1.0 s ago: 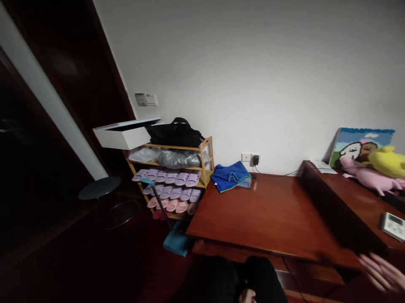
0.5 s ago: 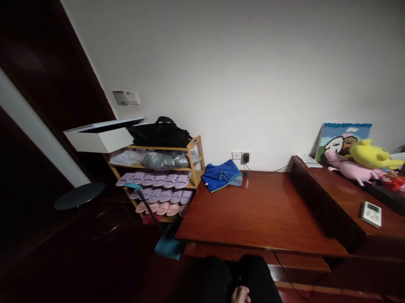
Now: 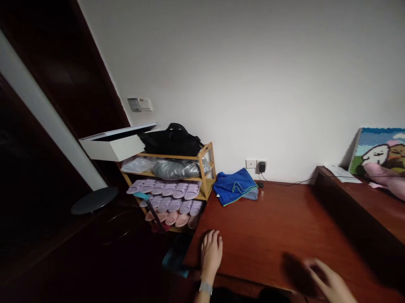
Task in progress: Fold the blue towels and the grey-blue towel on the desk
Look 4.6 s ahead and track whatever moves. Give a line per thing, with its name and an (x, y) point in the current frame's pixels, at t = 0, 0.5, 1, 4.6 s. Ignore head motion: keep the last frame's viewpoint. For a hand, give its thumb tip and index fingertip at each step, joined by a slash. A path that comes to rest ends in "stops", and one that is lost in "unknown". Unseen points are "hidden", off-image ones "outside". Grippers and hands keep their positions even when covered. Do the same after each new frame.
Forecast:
bright blue towel: (234, 185) (233, 184) (227, 178) (236, 181)
left hand: (221, 240)/(221, 235) (218, 233)/(219, 224) (218, 235)/(218, 225) (226, 235)/(228, 228)

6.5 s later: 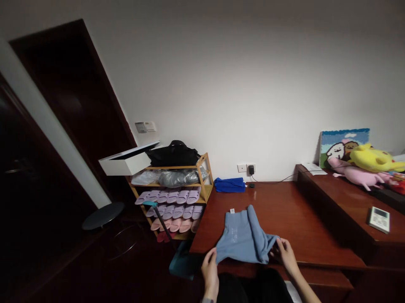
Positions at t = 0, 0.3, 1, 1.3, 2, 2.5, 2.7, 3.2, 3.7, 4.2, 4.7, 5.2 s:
grey-blue towel: (244, 239) (250, 250) (267, 241) (261, 196) (259, 228) (259, 228) (259, 226) (261, 224) (258, 226) stops
right hand: (278, 238)/(276, 242) (306, 233)/(306, 232) (336, 207)/(337, 208) (334, 182)/(333, 182) (326, 259)/(323, 257) (322, 255)/(317, 247) (287, 229)/(284, 224) (237, 213)/(236, 208) (289, 211)/(290, 205) (288, 210)/(294, 204) (293, 210)/(295, 206) (292, 210)/(296, 204)

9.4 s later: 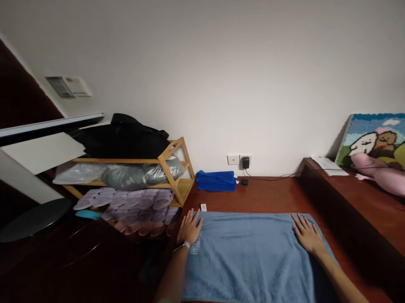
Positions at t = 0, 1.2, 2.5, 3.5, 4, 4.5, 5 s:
left hand: (200, 219)/(199, 209) (200, 219)/(198, 210) (199, 251)/(200, 235) (191, 265)/(192, 247) (192, 265)/(193, 247) (192, 265)/(193, 247) (197, 266)/(193, 246)
right hand: (294, 227)/(293, 216) (295, 226)/(299, 214) (268, 246)/(270, 231) (277, 255)/(277, 238) (251, 260)/(253, 240) (217, 275)/(221, 250) (223, 289)/(225, 261)

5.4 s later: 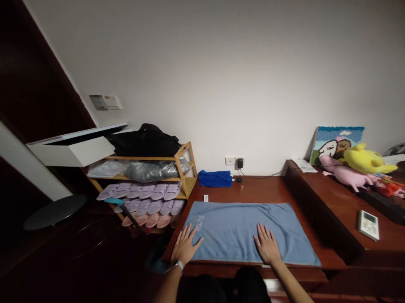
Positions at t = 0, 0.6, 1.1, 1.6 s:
left hand: (201, 239)/(196, 226) (200, 239)/(196, 226) (198, 238)/(196, 226) (186, 232)/(187, 227)
right hand: (255, 237)/(258, 226) (291, 245)/(293, 232) (294, 248)/(295, 235) (300, 240)/(300, 231)

